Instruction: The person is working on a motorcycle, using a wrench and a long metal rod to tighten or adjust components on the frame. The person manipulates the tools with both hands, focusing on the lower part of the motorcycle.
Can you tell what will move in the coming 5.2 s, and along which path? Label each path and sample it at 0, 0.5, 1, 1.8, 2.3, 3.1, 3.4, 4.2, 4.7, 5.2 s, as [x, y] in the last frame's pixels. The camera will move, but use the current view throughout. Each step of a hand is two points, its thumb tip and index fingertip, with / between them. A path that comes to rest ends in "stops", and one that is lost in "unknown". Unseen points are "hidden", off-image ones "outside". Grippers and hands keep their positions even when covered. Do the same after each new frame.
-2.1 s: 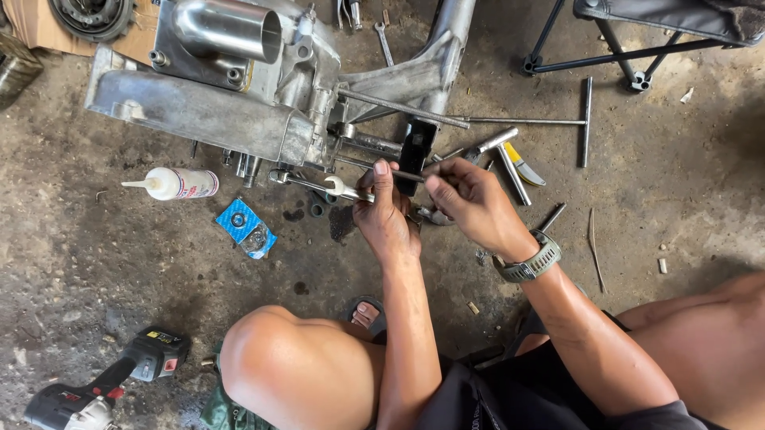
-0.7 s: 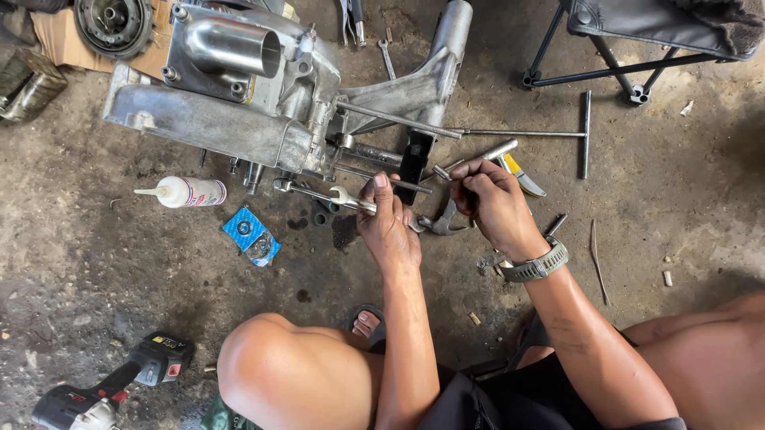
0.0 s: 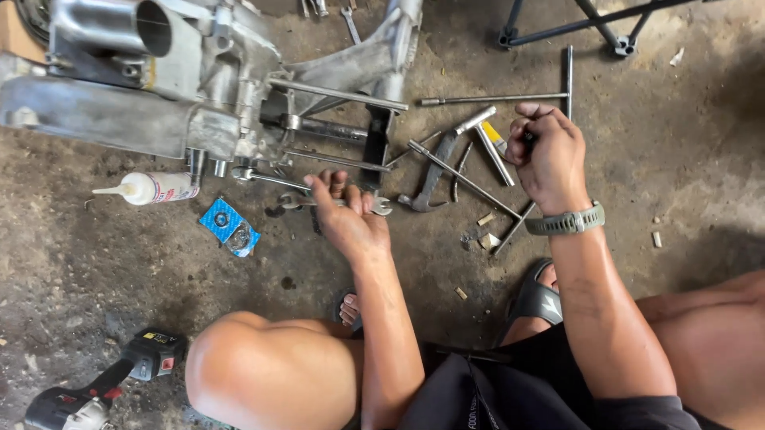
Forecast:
silver open-end wrench: [335, 203] [331, 206] [301, 236] [281, 255] [304, 247] [324, 258] [312, 226] [293, 205] [286, 210] [292, 204]
long threaded metal rod: [412, 147] [412, 147] hidden hidden [409, 260] [381, 252] [342, 230] [270, 218] [254, 222] [251, 213]
left hand: [309, 176]/[328, 171] [306, 182]/[319, 177] [280, 216]/[293, 208] [261, 237]/[272, 227] [296, 232]/[330, 231] [330, 224]/[327, 211] [289, 195]/[300, 183] [288, 170]/[290, 147] [281, 169]/[291, 163] [290, 170]/[291, 146]
right hand: [530, 126]/[523, 108] [522, 121]/[504, 111] [407, 156]/[411, 158] [396, 162]/[404, 165] [445, 262]/[442, 253] [436, 235]/[435, 244] [415, 206]/[418, 214] [374, 190]/[390, 193] [372, 202]/[380, 166] [369, 179]/[383, 173]

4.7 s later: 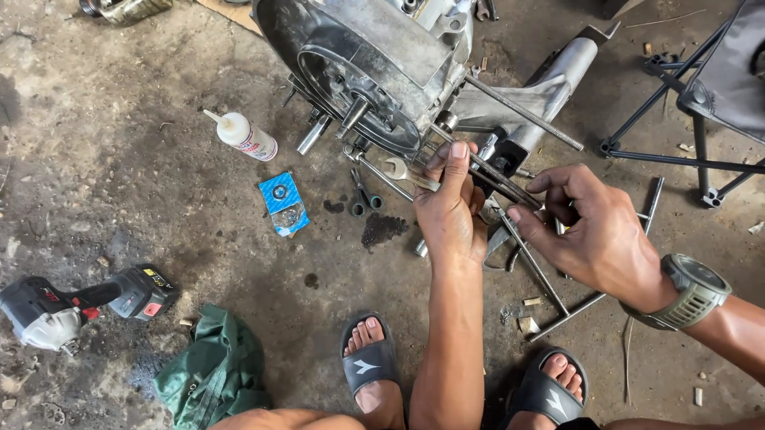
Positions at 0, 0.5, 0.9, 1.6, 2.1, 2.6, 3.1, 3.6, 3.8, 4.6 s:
left hand: [458, 147]/[464, 148] [463, 152]/[465, 134] [462, 145]/[467, 143] [475, 151]/[478, 142] [475, 153]/[474, 146] [479, 153]/[471, 151] [480, 155]/[468, 158] [484, 155]/[470, 156] [475, 156]/[482, 139] [486, 156]/[476, 156]
right hand: [517, 216]/[543, 186] [536, 192]/[543, 194] [532, 198]/[535, 193] [534, 195]/[519, 211] [524, 201]/[532, 198] [531, 194]/[522, 212] [520, 199]/[526, 202] [526, 194]/[526, 201] [533, 187]/[520, 213] [618, 158]/[581, 177]

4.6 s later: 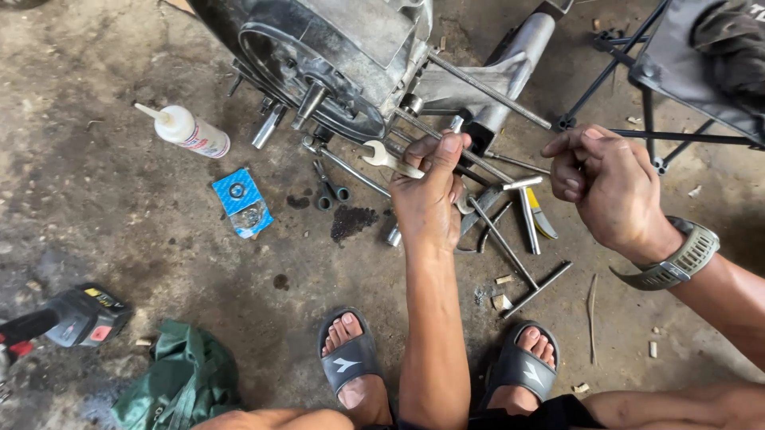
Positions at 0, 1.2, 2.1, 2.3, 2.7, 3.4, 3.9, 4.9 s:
silver open-end wrench: [416, 173] [409, 169] [410, 167] [401, 164] [408, 163] [409, 165] [403, 166] [415, 163]
long threaded metal rod: [457, 147] [453, 145] [439, 136] [450, 138] [455, 145] [445, 139] [440, 135] [452, 140]
left hand: [455, 141]/[445, 142] [447, 133]/[441, 136] [448, 132]/[442, 136] [437, 133]/[441, 130] [449, 137]/[443, 133] [446, 139]/[436, 126] [439, 136]/[437, 115] [456, 132]/[447, 129]
right hand: [586, 136]/[551, 157] [500, 170]/[509, 203] [490, 164]/[496, 203] [501, 160]/[494, 195] [497, 169]/[495, 196] [494, 168]/[490, 184] [490, 168]/[492, 177] [497, 148]/[483, 190]

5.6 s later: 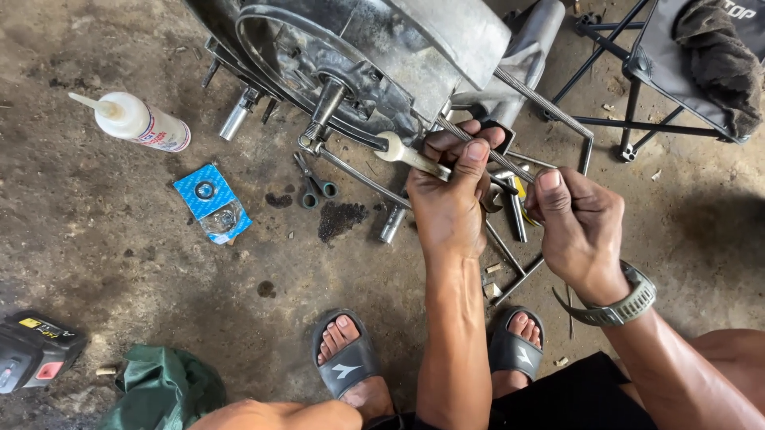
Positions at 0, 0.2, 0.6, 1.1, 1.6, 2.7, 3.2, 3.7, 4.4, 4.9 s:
silver open-end wrench: [439, 171] [437, 171] [444, 177] [440, 167] [410, 196] [398, 209] [394, 213] [387, 214] [371, 218] [404, 213]
small steel flange nut: hidden hidden hidden hidden hidden [573, 196] [568, 196] [565, 196] [561, 199] [557, 199]
left hand: [482, 142]/[476, 130] [484, 138]/[473, 132] [488, 151]/[482, 118] [490, 138]/[479, 131] [431, 161]/[443, 142] [401, 175]/[417, 160] [397, 179]/[414, 165] [387, 180]/[405, 163] [363, 185]/[384, 168] [409, 180]/[426, 167]
right hand: [547, 177]/[529, 208] [546, 167]/[544, 211] [544, 180]/[535, 189] [547, 166]/[537, 209] [577, 201]/[570, 177] [584, 197]/[579, 191] [571, 199]/[573, 192] [560, 205]/[574, 188] [550, 204]/[571, 188] [550, 206]/[569, 191]

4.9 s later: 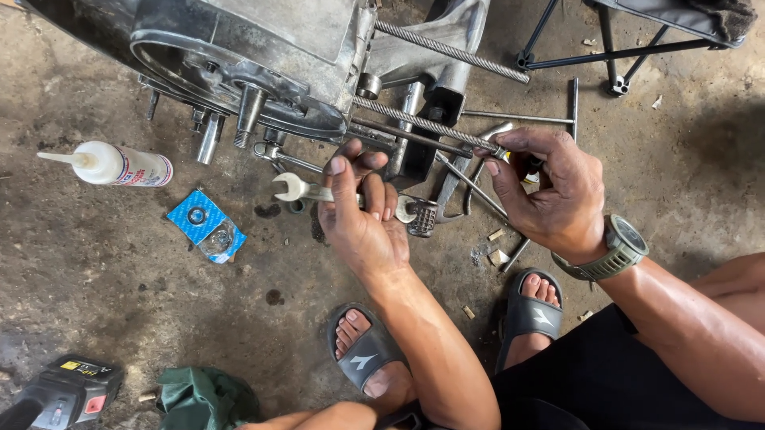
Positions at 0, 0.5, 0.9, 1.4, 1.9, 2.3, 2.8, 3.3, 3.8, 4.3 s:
right hand: [493, 160]/[508, 141] [506, 147]/[495, 156] [508, 133]/[483, 176] [498, 139]/[483, 153] [501, 132]/[478, 157] [504, 113]/[484, 183] [509, 113]/[482, 184] [521, 126]/[475, 154] [542, 107]/[480, 147] [524, 135]/[472, 170]

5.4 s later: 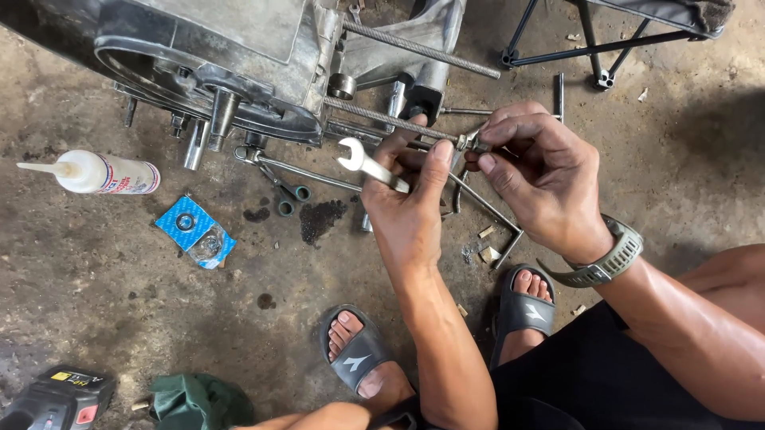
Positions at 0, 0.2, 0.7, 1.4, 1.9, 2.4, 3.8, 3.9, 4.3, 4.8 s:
silver open-end wrench: [394, 182] [402, 180] [398, 177] [397, 177] [383, 168] [399, 171] [439, 186] [438, 187] [439, 186] [445, 176]
left hand: [444, 147]/[420, 125] [447, 146]/[430, 112] [440, 142]/[427, 113] [426, 141]/[424, 116] [395, 175]/[386, 157] [392, 188]/[413, 145] [428, 204]/[439, 163] [431, 202]/[440, 161] [430, 193]/[440, 154] [437, 187]/[447, 147]
right hand: [480, 158]/[488, 141] [475, 158]/[488, 142] [476, 154]/[481, 133] [479, 150]/[472, 142] [478, 133]/[467, 179] [479, 119]/[461, 177] [475, 135]/[462, 162] [476, 134]/[462, 162] [478, 133]/[462, 162] [494, 186]/[502, 186]

